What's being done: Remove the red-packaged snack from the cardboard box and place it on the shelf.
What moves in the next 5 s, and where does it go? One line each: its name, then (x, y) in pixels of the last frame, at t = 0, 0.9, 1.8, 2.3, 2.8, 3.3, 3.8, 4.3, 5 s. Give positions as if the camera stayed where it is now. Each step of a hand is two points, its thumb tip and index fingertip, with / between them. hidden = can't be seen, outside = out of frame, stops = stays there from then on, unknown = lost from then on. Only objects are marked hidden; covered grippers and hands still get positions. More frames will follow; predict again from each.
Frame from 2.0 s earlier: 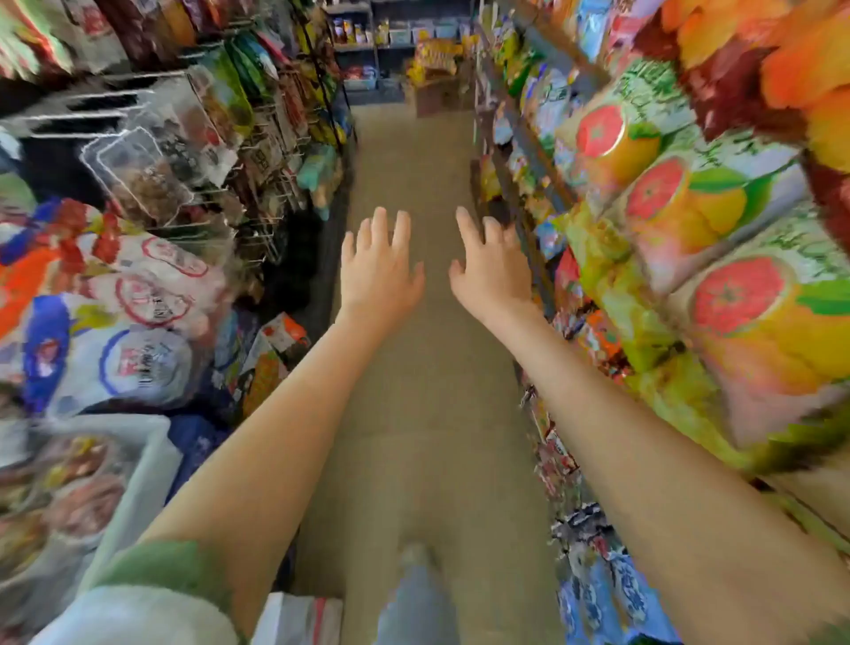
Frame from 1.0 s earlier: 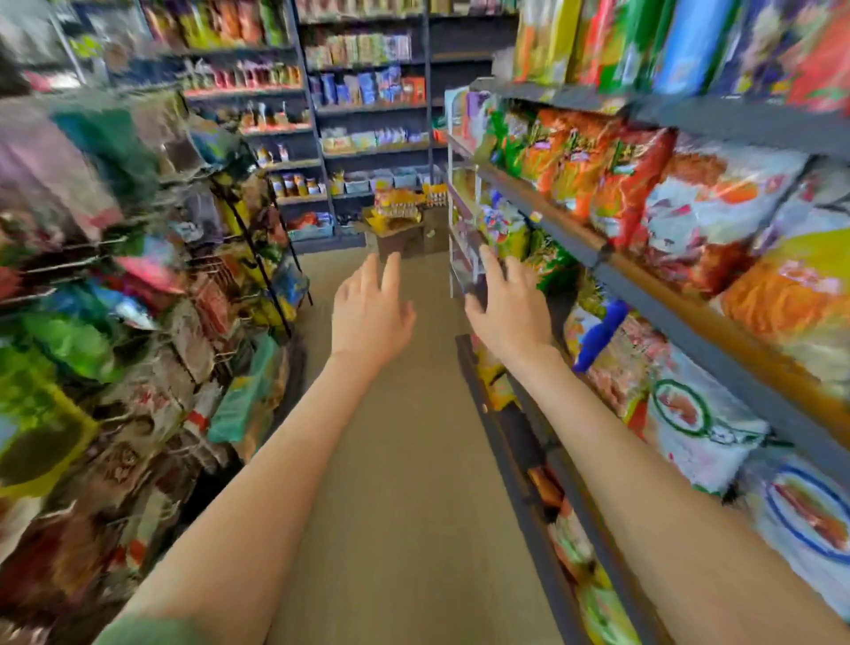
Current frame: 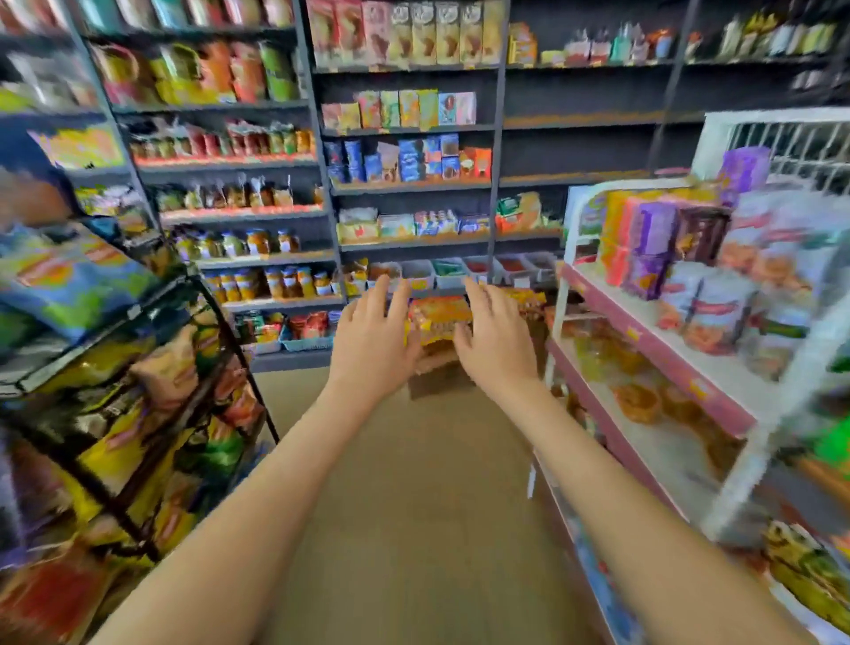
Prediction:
left hand: (409, 338)/(398, 290) (427, 214)/(425, 196) (552, 197)/(555, 185) (601, 192)/(603, 182) (600, 194)/(598, 193) (579, 220)/(569, 214) (637, 279)/(627, 278) (656, 308)/(650, 311) (644, 290)/(645, 312)
right hand: (459, 325)/(471, 278) (452, 210)/(459, 192) (565, 200)/(576, 189) (609, 195)/(618, 183) (599, 193)/(599, 180) (579, 210)/(569, 202) (623, 269)/(608, 265) (647, 313)/(634, 319) (641, 295)/(644, 294)

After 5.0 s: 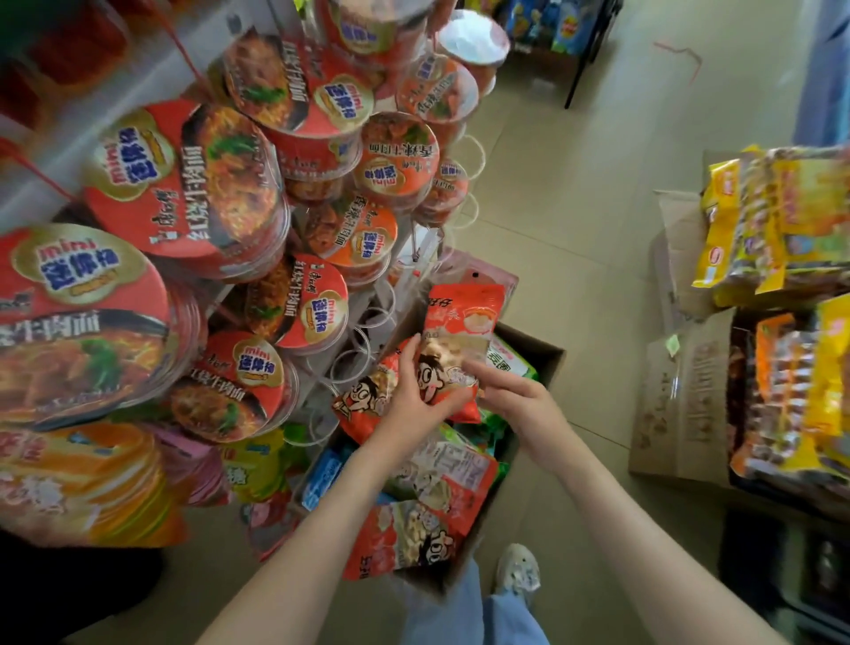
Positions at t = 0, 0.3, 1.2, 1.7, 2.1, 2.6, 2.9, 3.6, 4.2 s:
red snack bag with cartoon face: (454, 348) (399, 359) (416, 364) outside hidden hidden hidden hidden hidden
red snack bag with cartoon face: (446, 477) (446, 477) (498, 427) outside hidden hidden hidden hidden hidden
left hand: (472, 382)/(422, 336) (411, 377)/(388, 359) (430, 386)/(405, 361) outside unknown
right hand: (479, 396)/(459, 367) (434, 429)/(453, 363) (530, 433)/(509, 412) outside unknown

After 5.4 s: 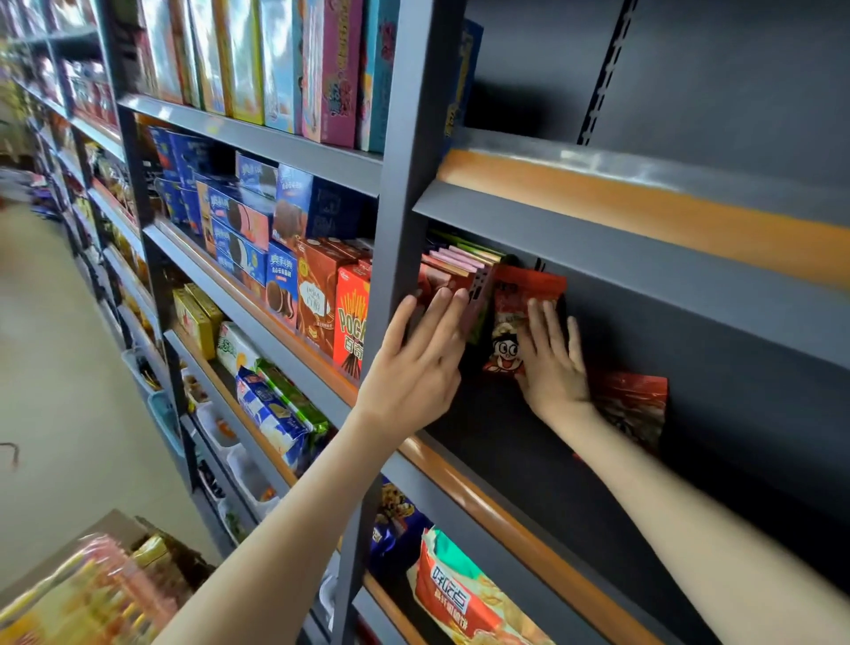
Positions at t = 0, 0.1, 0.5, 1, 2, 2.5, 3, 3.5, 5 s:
red snack bag with cartoon face: (518, 319) (523, 315) (557, 316) (556, 314) (571, 305) (571, 305) hidden hidden hidden
red snack bag with cartoon face: (628, 410) (628, 410) (628, 410) (628, 410) (580, 409) (546, 392) (546, 331) (547, 319) hidden
left hand: (446, 353)/(447, 316) (446, 349)/(447, 312) (444, 346)/(440, 313) (444, 349)/(438, 308) (580, 445)/(580, 388) (532, 430)/(519, 368) (484, 412)/(499, 353) (429, 353)/(435, 301) unknown
right hand: (521, 365)/(519, 315) (513, 360)/(499, 316) (512, 359)/(513, 325) (525, 363)/(512, 323) (585, 442)/(622, 368) (577, 367)/(564, 374) (534, 365)/(569, 298) (511, 365)/(512, 315) unknown

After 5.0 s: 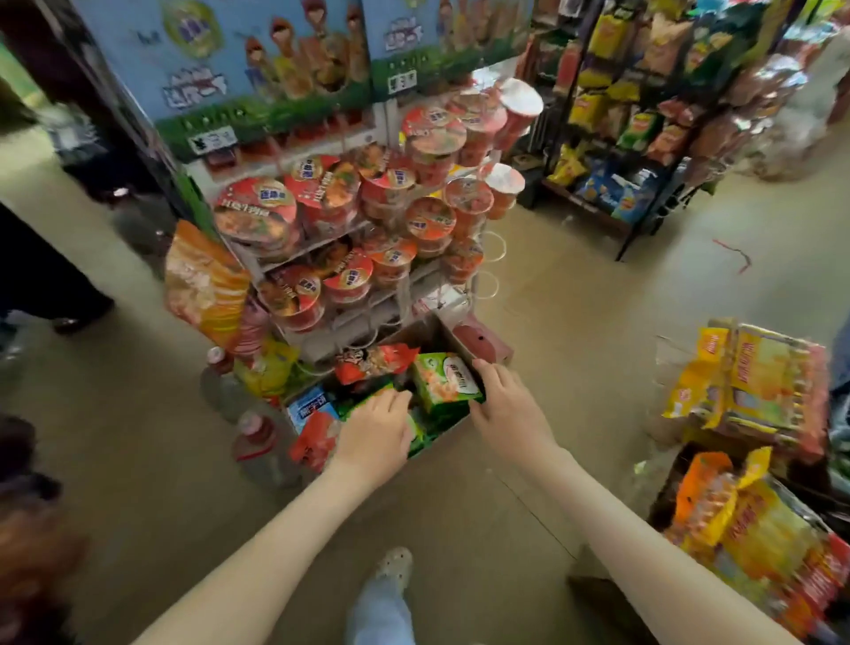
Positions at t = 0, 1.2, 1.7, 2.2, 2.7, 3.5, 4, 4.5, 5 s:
red snack bag with cartoon face: (316, 439) (402, 332) outside hidden hidden hidden hidden hidden hidden
left hand: (400, 437)/(403, 404) (394, 372)/(392, 337) (827, 452)/(825, 390) outside unknown
right hand: (475, 397)/(477, 355) (439, 364)/(432, 355) (840, 441)/outside unknown

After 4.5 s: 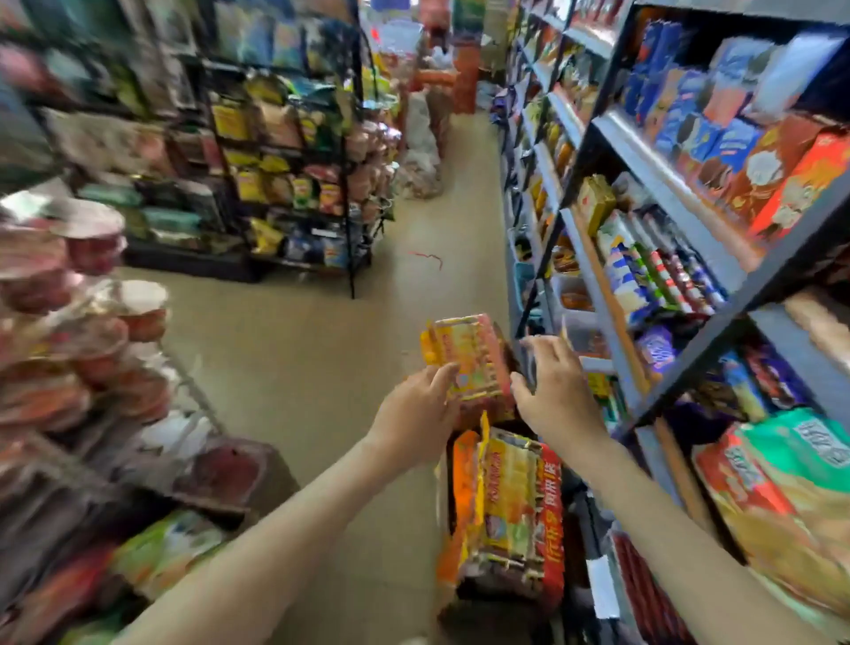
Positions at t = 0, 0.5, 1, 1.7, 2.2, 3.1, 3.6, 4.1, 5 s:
red snack bag with cartoon face: (64, 592) (64, 592) (64, 592) (78, 572) (170, 550) (230, 489) (380, 373) outside outside
red snack bag with cartoon face: hidden hidden hidden hidden (104, 550) (143, 526) (299, 369) (753, 408) outside
left hand: (456, 400)/(454, 372) (58, 607)/(57, 562) outside/(30, 602) (43, 599)/(27, 580) (121, 590)/(126, 562) (148, 553)/(129, 510) (308, 402)/(302, 353) (782, 434)/(800, 381) outside
right hand: (516, 379)/(522, 347) (197, 520)/(181, 474) (88, 619)/(32, 590) (58, 559)/(62, 560) (144, 573)/(181, 494) (198, 530)/(210, 471) (350, 415)/(376, 348) (795, 440)/outside outside

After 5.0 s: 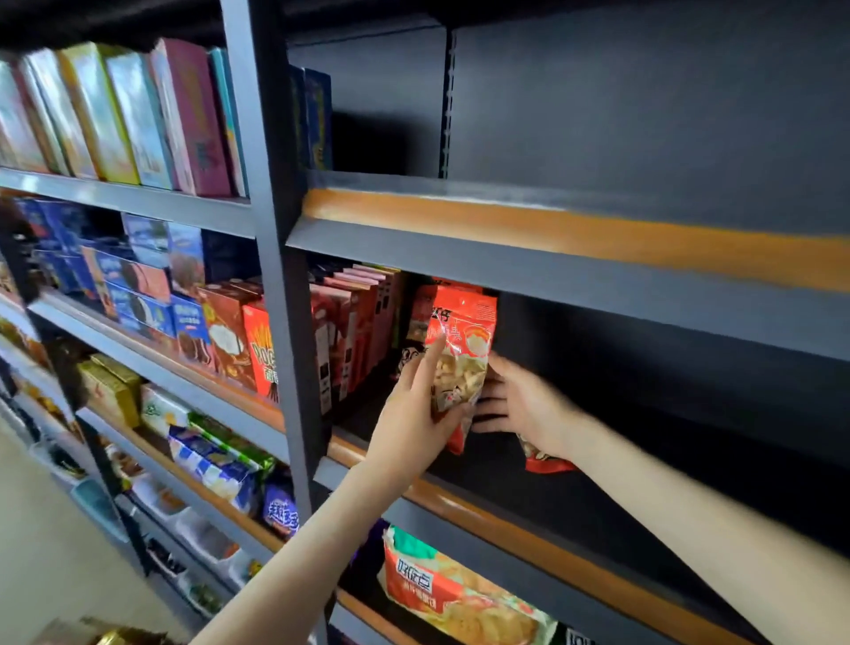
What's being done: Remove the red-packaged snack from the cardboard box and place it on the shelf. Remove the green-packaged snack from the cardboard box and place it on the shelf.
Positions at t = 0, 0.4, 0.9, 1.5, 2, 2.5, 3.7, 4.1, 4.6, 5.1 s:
red snack bag with cartoon face: (545, 456) (545, 456) (545, 456) (541, 438) (433, 363) (409, 357) (401, 352) (401, 368) hidden hidden
red snack bag with cartoon face: (460, 362) (451, 363) (431, 352) (425, 337) hidden hidden (438, 310) (438, 310) hidden hidden
left hand: (468, 403)/(442, 329) (437, 388)/(412, 345) (432, 400)/(399, 337) (428, 393)/(424, 333) (414, 348)/(387, 316) (399, 397)/(383, 326) (397, 394)/(391, 335) (380, 469)/(374, 420) unknown
right hand: (479, 353)/(457, 374) (452, 357)/(445, 353) (426, 350)/(430, 342) (520, 418)/(532, 398) (446, 340)/(449, 332) (415, 374)/(449, 293) (404, 412)/(424, 339) (381, 460)/(379, 404) unknown

